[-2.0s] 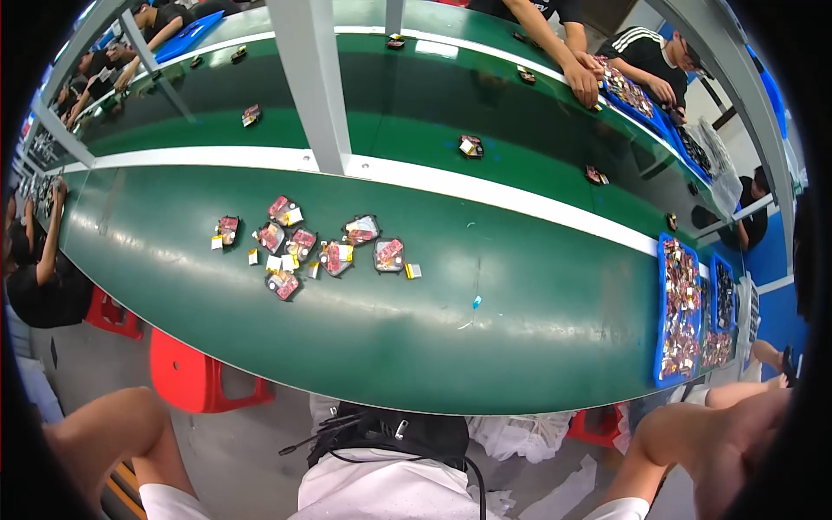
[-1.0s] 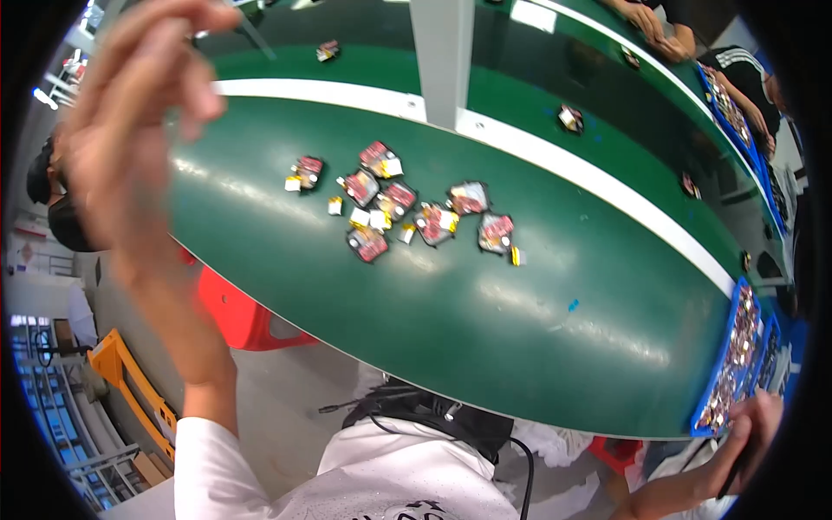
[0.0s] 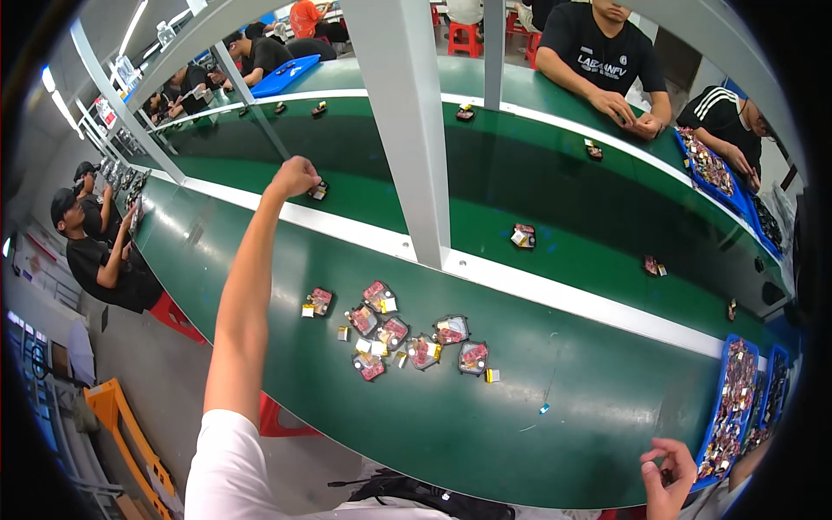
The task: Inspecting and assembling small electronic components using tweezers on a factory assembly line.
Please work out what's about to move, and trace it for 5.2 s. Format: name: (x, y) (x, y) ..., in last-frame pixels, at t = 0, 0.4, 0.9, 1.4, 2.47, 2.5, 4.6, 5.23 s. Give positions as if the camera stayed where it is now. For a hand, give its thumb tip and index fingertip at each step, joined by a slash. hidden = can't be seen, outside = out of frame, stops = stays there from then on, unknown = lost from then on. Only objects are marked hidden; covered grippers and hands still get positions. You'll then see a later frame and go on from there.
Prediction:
black tweezers: (666, 476) (643, 493) (606, 349) (575, 407) (577, 396) (577, 396) (567, 420) (562, 438)
small black circuit module with battery: (317, 190) (300, 218) (539, 390) (530, 380) (534, 384) stops
left hand: (318, 179)/(314, 179) (294, 201)/(298, 211) (530, 381)/(534, 374) (518, 382)/(519, 369) (523, 387)/(528, 371) (523, 388)/(529, 373) (522, 391)/(531, 374) (526, 394)/(532, 377)
right hand: (647, 463)/(653, 445) (677, 447)/(628, 481) (601, 349)/(598, 339) (553, 409)/(566, 401) (556, 400)/(565, 392) (555, 401)/(564, 392) (546, 415)/(552, 411) (547, 420)/(547, 420)

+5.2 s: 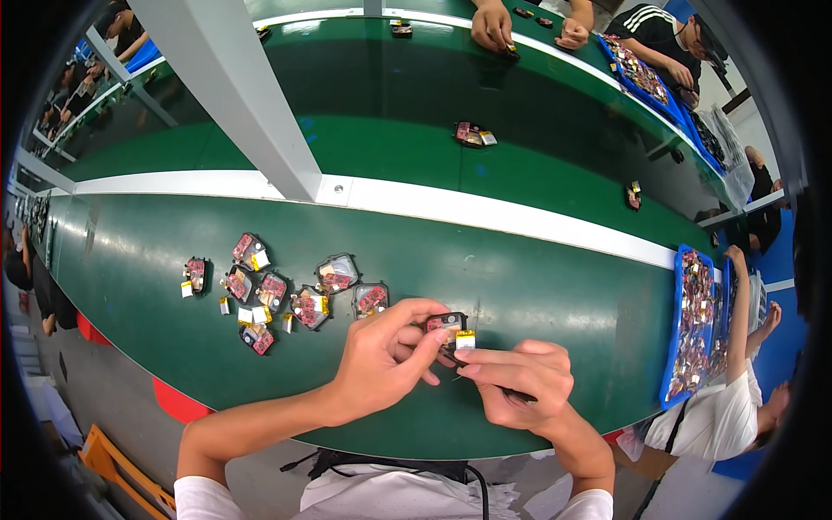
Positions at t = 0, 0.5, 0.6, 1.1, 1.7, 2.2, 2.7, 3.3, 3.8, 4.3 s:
black tweezers: (501, 385) (555, 324) (545, 314) (545, 302) (540, 301) (546, 304) (540, 321) (535, 321) (537, 321) (542, 318)
small black circuit module with battery: (447, 329) (429, 194) (411, 162) (397, 158) stops
small black circuit module with battery: (257, 137) (257, 137) (257, 137) (257, 137) (249, 140) (212, 221) (476, 307) stops
left hand: (444, 335)/(447, 312) (435, 193)/(432, 187) (416, 152)/(410, 147) (228, 192)/(228, 197) (257, 125)/(260, 116) (208, 209)/(206, 201) (468, 307)/(467, 289) (465, 310)/(460, 290) (466, 310)/(460, 289) (474, 314)/(467, 287)
right hand: (478, 363)/(475, 367) (529, 320)/(551, 314) (519, 310)/(537, 302) (523, 306)/(539, 296) (520, 304)/(535, 293) (521, 308)/(534, 297) (519, 328)/(533, 316) (508, 326)/(521, 314) (513, 323)/(527, 313) (518, 324)/(528, 314)

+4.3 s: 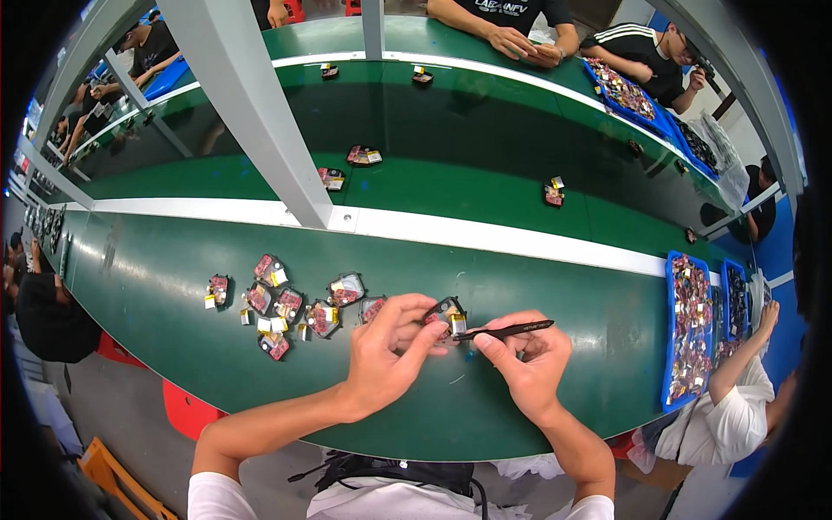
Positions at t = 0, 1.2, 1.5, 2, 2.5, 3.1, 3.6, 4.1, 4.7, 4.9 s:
black tweezers: (506, 330) (513, 340) (505, 355) (505, 349) (502, 357) (502, 378) (518, 325) (535, 323) stops
small black circuit module with battery: (445, 318) (460, 336) (460, 337) (460, 337) (457, 333) (461, 332) (449, 201) (425, 199) stops
small black circuit module with battery: (364, 155) (364, 155) (364, 155) (364, 155) (364, 155) (364, 155) (364, 155) (364, 155) (246, 160) (199, 211)
left hand: (436, 327)/(430, 303) (448, 339)/(459, 318) (449, 336)/(461, 319) (446, 337)/(460, 319) (445, 332)/(455, 314) (454, 328)/(458, 307) (451, 196)/(437, 178) (258, 181)/(260, 188) (268, 152)/(264, 154) (237, 195)/(234, 196)
right hand: (481, 337)/(491, 327) (485, 347)/(493, 341) (482, 355)/(492, 352) (482, 353)/(492, 347) (477, 357)/(487, 352) (481, 358)/(477, 361) (497, 323)/(509, 319) (512, 321)/(524, 314) stops

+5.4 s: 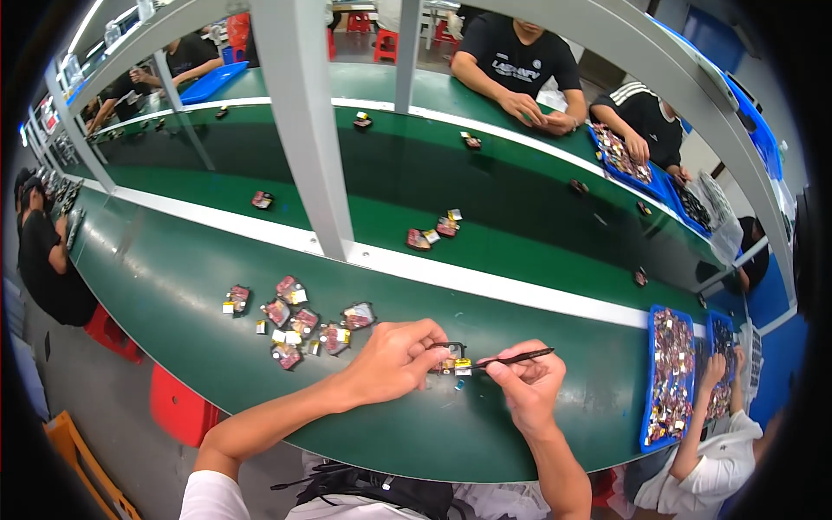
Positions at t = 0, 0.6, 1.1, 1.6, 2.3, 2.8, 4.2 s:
black tweezers: (512, 359) (497, 371) (502, 368) (510, 368) (511, 387) (511, 384) (505, 408)
small black circuit module with battery: (451, 359) (447, 362) (453, 364) (458, 367) (459, 375) (459, 377) (461, 367)
left hand: (440, 354)/(438, 348) (441, 356)/(441, 345) (452, 361)/(453, 349) (456, 364)/(461, 352) (460, 363)/(466, 359) (462, 366)/(467, 360) (465, 365)/(467, 351)
right hand: (491, 366)/(501, 356) (476, 374)/(486, 365) (483, 374)/(491, 365) (489, 375)/(496, 368) (486, 385)/(495, 383) (488, 385)/(497, 381) (488, 395)/(486, 391)

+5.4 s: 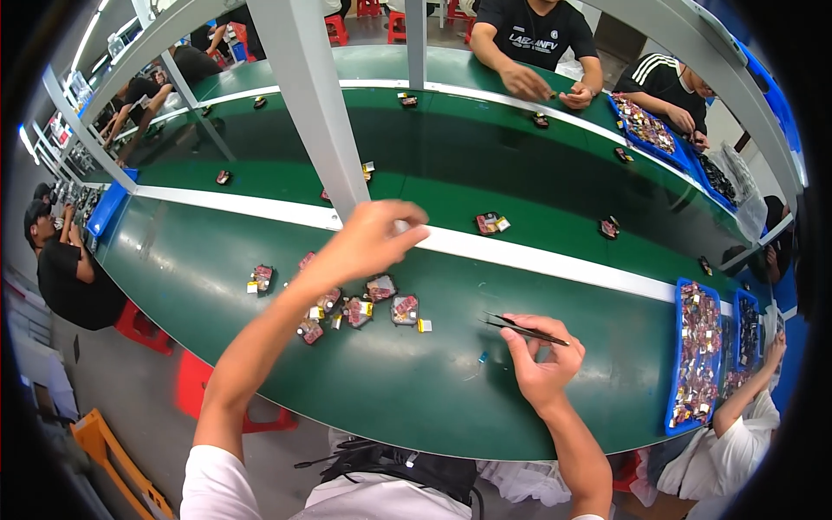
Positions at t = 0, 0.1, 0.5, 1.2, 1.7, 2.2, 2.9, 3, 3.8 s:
black tweezers: (530, 331) (531, 333) (532, 327) (543, 322) (541, 320) (540, 322) (549, 310) (550, 308) (516, 342)
small black circuit module with battery: (368, 172) (368, 172) (368, 172) (368, 172) (368, 172) (287, 176) (452, 324) (454, 325) (465, 324)
left hand: (421, 231)/(415, 221) (361, 239)/(359, 243) (307, 170)/(309, 169) (339, 165)/(337, 163) (344, 168)/(340, 161) (321, 169)/(325, 167) (462, 318)/(472, 307) (462, 319)/(473, 305) (458, 332)/(465, 312)
right hand: (508, 328)/(517, 321) (510, 329)/(519, 323) (513, 325)/(524, 318) (524, 323)/(534, 315) (524, 322)/(534, 313) (521, 325)/(530, 317) (532, 313)/(544, 305) (533, 311)/(546, 301) (495, 344)/(506, 334)

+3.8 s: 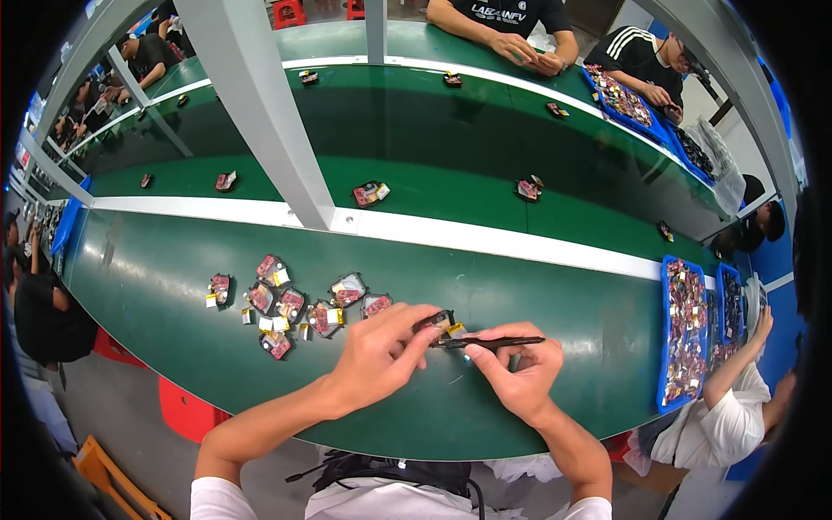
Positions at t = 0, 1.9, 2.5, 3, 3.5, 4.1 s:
black tweezers: (495, 342) (500, 358) (500, 358) (498, 374) (514, 347) (512, 334)
small black circuit module with battery: (439, 328) (446, 339) (441, 333) (443, 332) (467, 269) (389, 171)
small black circuit module with battery: (528, 190) (528, 190) (528, 190) (528, 190) (528, 190) (441, 175)
left hand: (431, 333)/(437, 311) (437, 336)/(453, 326) (434, 336)/(448, 323) (434, 336)/(448, 322) (440, 258)/(439, 251) (432, 168)/(415, 166)
right hand: (472, 344)/(484, 333) (471, 359)/(477, 357) (469, 357)/(481, 352) (466, 367)/(469, 365) (490, 339)/(498, 336) (489, 330)/(501, 322)

